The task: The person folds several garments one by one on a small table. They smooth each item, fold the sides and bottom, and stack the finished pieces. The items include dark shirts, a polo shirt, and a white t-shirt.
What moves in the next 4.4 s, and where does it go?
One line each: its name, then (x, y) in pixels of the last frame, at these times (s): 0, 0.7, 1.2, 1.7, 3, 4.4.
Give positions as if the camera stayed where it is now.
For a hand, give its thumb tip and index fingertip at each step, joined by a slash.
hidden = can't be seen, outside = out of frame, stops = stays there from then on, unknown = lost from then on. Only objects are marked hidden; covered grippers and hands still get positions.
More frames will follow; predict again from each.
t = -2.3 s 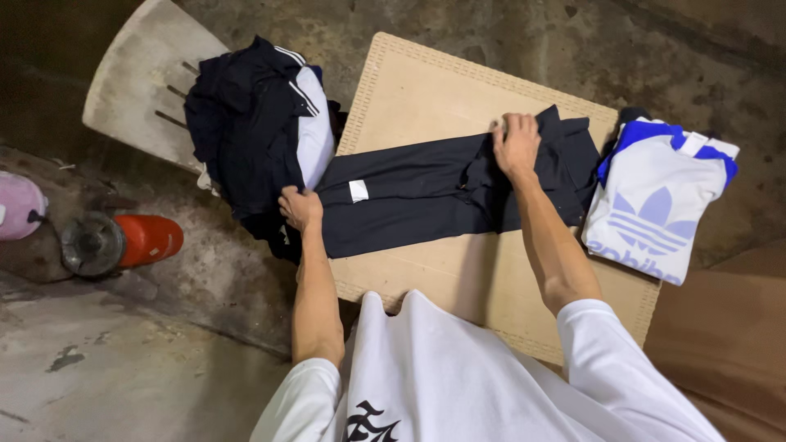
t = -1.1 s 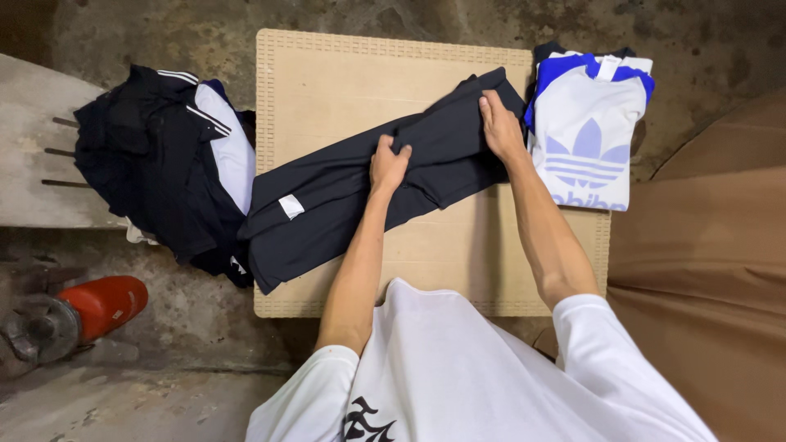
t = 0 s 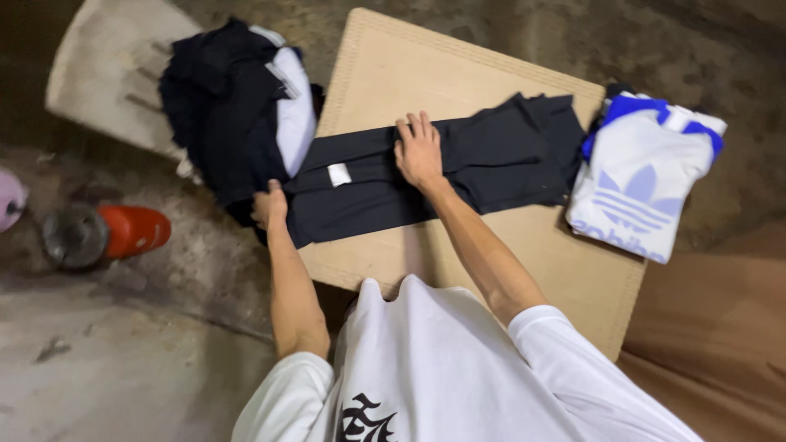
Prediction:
dark gray shirt: (430, 172) (429, 170) (472, 157) (504, 154) (513, 155) (654, 191)
left hand: (277, 181)/(268, 191) (294, 177)/(286, 172) (402, 123)/(386, 109) (588, 145)/(578, 105) (472, 153)/(455, 146) (604, 155)/(628, 166)
right hand: (399, 143)/(400, 120) (344, 171)/(347, 145) (401, 118)/(382, 113) (576, 137)/(560, 109) (552, 150)/(561, 144) (655, 187)/(641, 171)

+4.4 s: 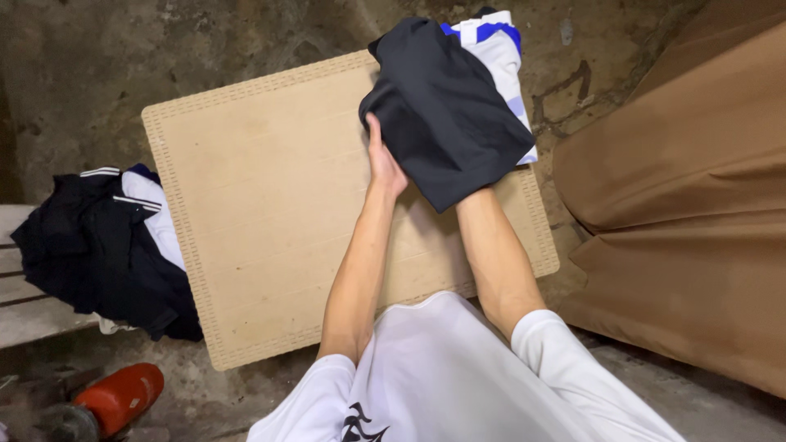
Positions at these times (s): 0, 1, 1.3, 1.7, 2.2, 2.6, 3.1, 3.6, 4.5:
dark gray shirt: (445, 113) (473, 96) (471, 94) (493, 81) (485, 84) (477, 90) (476, 84) (480, 82) (472, 84)
left hand: (368, 117)/(408, 107) (431, 88)/(420, 93) (424, 80)/(406, 80) (431, 47)/(442, 59) (447, 73)/(444, 72) (437, 76)/(419, 71) (431, 42)/(417, 29) (423, 23)/(426, 35) (468, 69)/(449, 39)
right hand: (450, 107)/(429, 100) (526, 67)/(515, 79) (497, 68)/(523, 63) (547, 53)/(534, 47) (526, 53)/(517, 49) (520, 64)/(525, 61) (516, 28)/(520, 23) (548, 27)/(543, 40) (480, 56)/(491, 31)

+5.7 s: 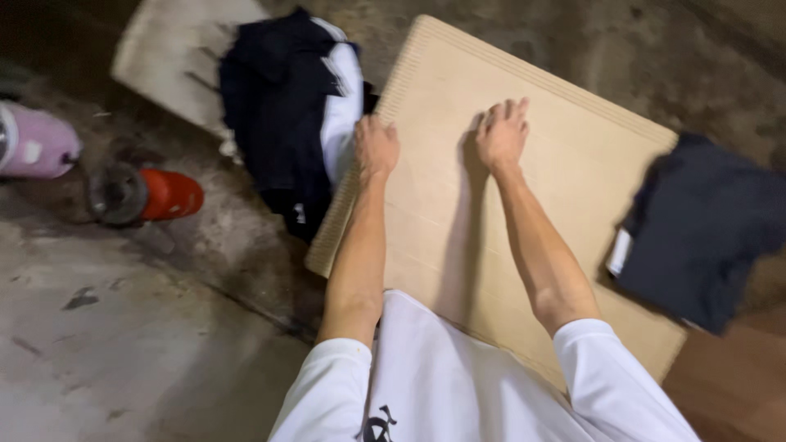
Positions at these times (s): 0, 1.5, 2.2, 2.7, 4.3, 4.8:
black tank top: (276, 96) (293, 81) (293, 94) (302, 91) hidden (625, 117)
left hand: (393, 126)/(377, 120) (280, 107)/(302, 111) (308, 154)/(306, 153) (314, 148)/(309, 144) unknown
right hand: (483, 125)/(494, 111) (325, 121)/(325, 131) (333, 129)/(331, 139) (338, 160)/(355, 135) unknown

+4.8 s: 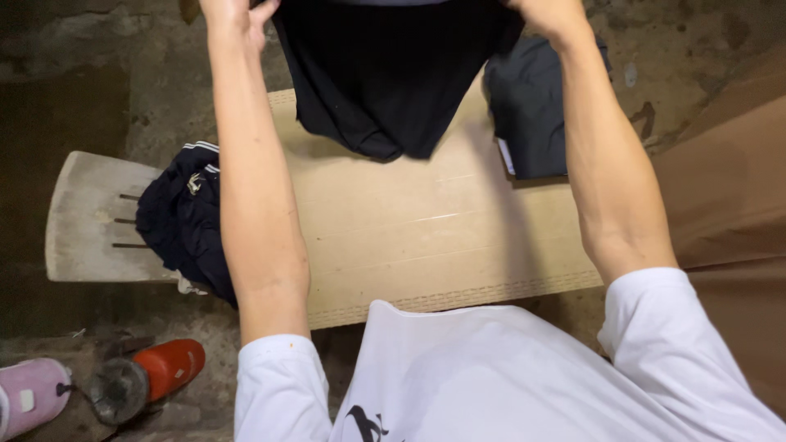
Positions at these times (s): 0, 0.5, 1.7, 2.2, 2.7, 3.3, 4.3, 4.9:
black tank top: (391, 71) (387, 41) (408, 186) (401, 203) (402, 196) (406, 192) (403, 185) (404, 207)

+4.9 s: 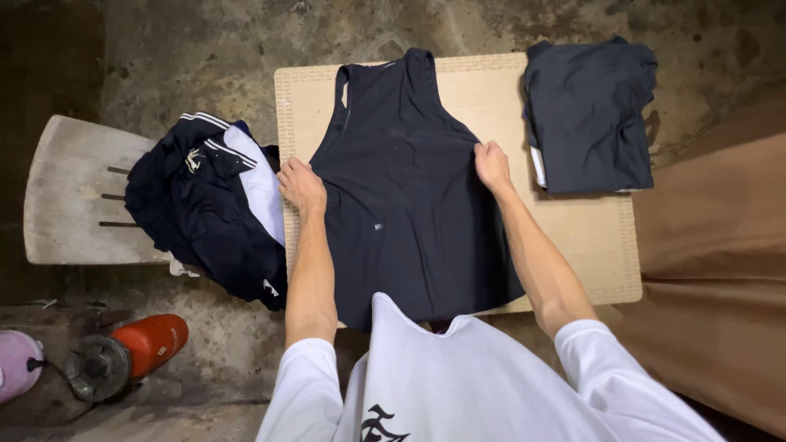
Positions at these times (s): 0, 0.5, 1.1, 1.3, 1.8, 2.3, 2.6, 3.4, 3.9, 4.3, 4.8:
black tank top: (411, 196) (411, 196) (412, 199) (412, 195) (405, 158) (418, 127) (416, 192) (414, 226) (414, 218) (412, 195) (406, 170)
left hand: (310, 165)/(297, 165) (317, 204)/(299, 208) (334, 205)/(312, 194) (324, 204)/(310, 182) (258, 135)/(252, 130) (241, 125)/(235, 121) (316, 246)/(315, 243) (334, 271)/(315, 277) (384, 217)/(358, 195) (376, 189)/(351, 168) (369, 167)/(344, 147)
right hand: (477, 145)/(483, 153) (507, 159)/(518, 149) (493, 152)/(503, 152) (499, 151)/(512, 131) (558, 101)/(562, 94) (613, 118)/(615, 116) (542, 216)/(539, 219) (505, 253)/(512, 235) (429, 212)/(432, 187) (429, 187)/(433, 161) (424, 167)/(428, 140)

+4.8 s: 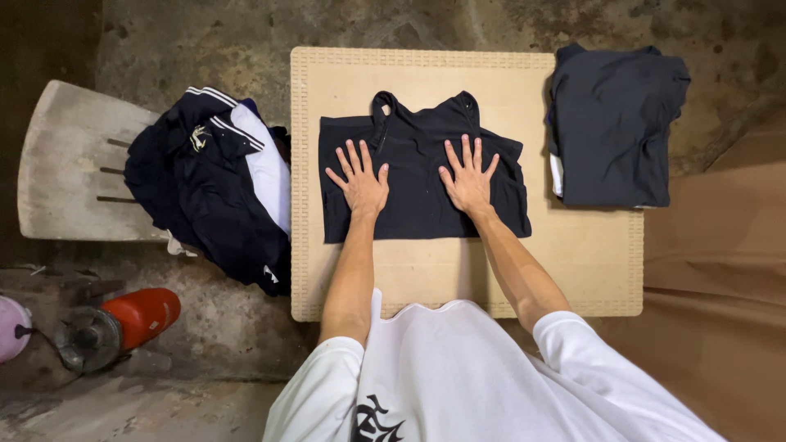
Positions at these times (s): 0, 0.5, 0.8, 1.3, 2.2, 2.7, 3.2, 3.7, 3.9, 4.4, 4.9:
black tank top: (422, 172) (424, 168) (426, 171) (451, 175) (470, 178) (479, 176) (492, 179) (521, 180) (597, 154) (649, 139) (634, 148)
left hand: (385, 165)/(360, 142) (341, 207)/(314, 203) (333, 220)/(326, 218) (393, 194)/(384, 155) (508, 237)/(512, 215) (531, 240)/(532, 226) (475, 190)/(446, 181) (503, 161)/(498, 131) (571, 140)/(565, 102) (635, 135)/(600, 118) (618, 173)/(589, 159)
right hand: (441, 170)/(448, 142) (419, 191)/(422, 163) (408, 205)/(414, 177) (427, 174)/(412, 161) (476, 178)/(492, 151) (525, 134)/(525, 138) (520, 173)/(544, 164) (553, 158)/(556, 137) (644, 129)/(659, 103) (691, 149)/(705, 138) (685, 158)/(697, 158)

